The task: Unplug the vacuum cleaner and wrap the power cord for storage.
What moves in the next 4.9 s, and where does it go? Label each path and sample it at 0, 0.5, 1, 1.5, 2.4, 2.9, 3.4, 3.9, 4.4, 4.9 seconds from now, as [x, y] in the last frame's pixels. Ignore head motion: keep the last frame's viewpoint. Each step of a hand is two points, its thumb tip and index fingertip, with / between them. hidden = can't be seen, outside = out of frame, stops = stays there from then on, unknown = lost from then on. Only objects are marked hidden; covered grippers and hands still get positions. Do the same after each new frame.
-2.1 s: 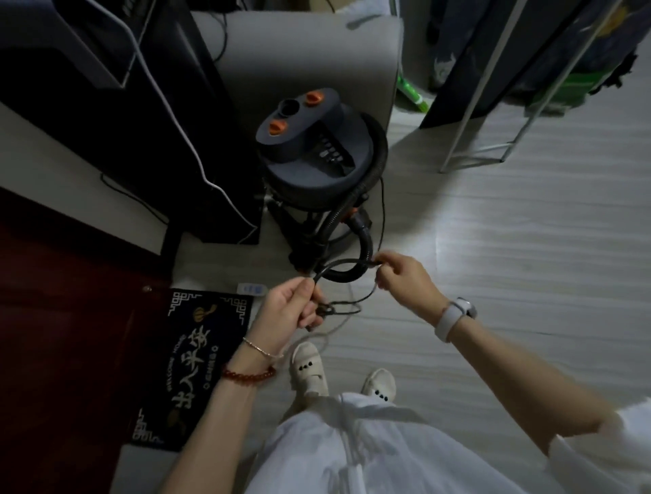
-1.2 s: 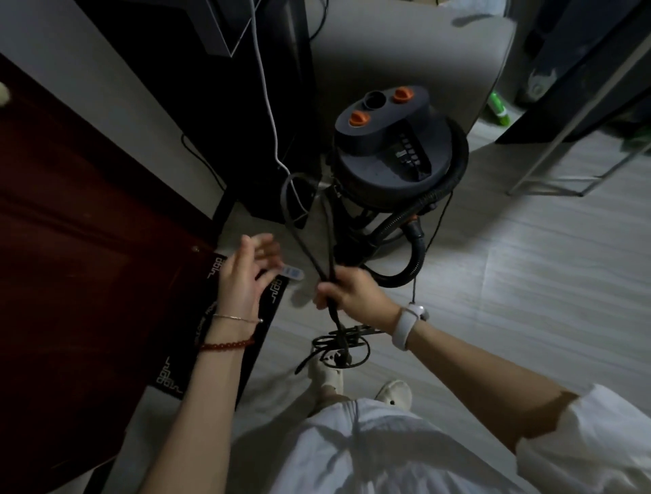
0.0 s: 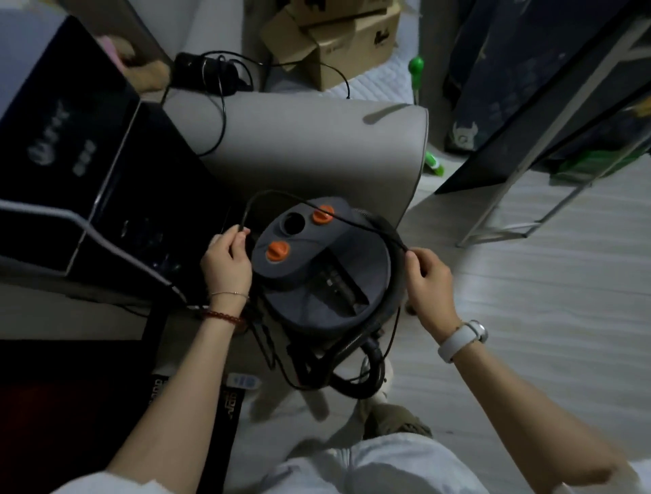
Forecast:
dark grey vacuum cleaner with orange knobs: [325, 280] [325, 280] [325, 280] [325, 280] [325, 280] [325, 280] [325, 280] [325, 280] [325, 280] [332, 266]
black power cord: [328, 215] [363, 187] [361, 200] [352, 191] [391, 241] [437, 259] [416, 322] [376, 328] [356, 356] hidden
left hand: [235, 232]/[243, 227] [309, 180]/[307, 182] [297, 193]/[295, 193] [290, 226]/[279, 209] [326, 208]/[323, 203] [351, 247]/[340, 225] [412, 308]/[410, 305] [364, 356]/[369, 352] [329, 339]/[320, 342] [307, 288]/[284, 273]
right hand: [408, 251]/[398, 253] [419, 212]/[410, 212] [397, 248]/[391, 247] [402, 241]/[397, 240] [398, 246]/[391, 247] [468, 279]/[456, 277] [426, 358]/[417, 363] [402, 368]/[398, 341] [392, 357]/[376, 321] [334, 276]/[346, 249]

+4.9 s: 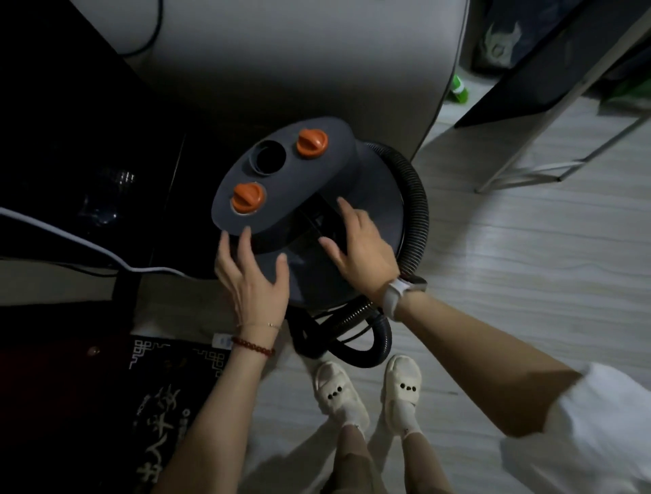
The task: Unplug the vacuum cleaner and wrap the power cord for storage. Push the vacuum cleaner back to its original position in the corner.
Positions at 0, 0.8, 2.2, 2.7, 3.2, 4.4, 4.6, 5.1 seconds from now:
dark grey vacuum cleaner with orange knobs: [321, 219] [384, 266] outside outside outside outside outside outside
left hand: [281, 252]/[248, 230] [342, 285]/[276, 258] outside outside outside outside outside outside
right hand: [321, 235]/[339, 195] [395, 283]/[413, 265] outside outside outside outside outside outside

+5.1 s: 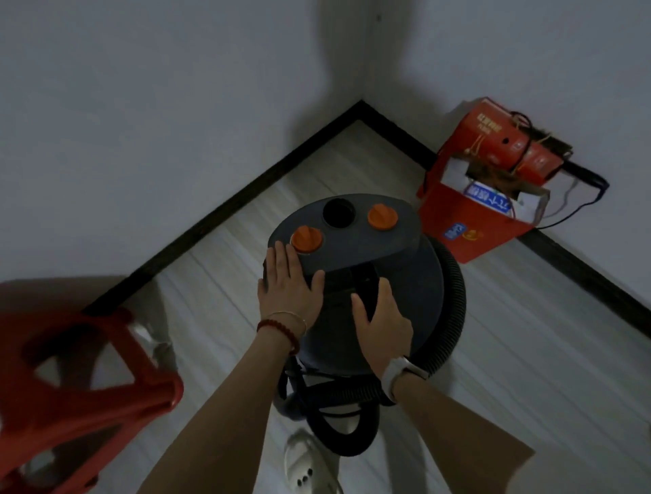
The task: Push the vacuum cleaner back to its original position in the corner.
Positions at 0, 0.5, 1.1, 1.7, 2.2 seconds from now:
dark grey vacuum cleaner with orange knobs: [361, 287] [324, 143] [321, 105] [340, 75] [382, 37]
left hand: [319, 267]/[286, 241] [291, 123]/[266, 104] [301, 78]/[282, 99] [325, 50]/[327, 28] [368, 14]/outside
right hand: [354, 294]/[381, 271] [315, 141]/[332, 147] [319, 112]/[333, 124] [324, 64]/[332, 83] [368, 24]/[372, 41]

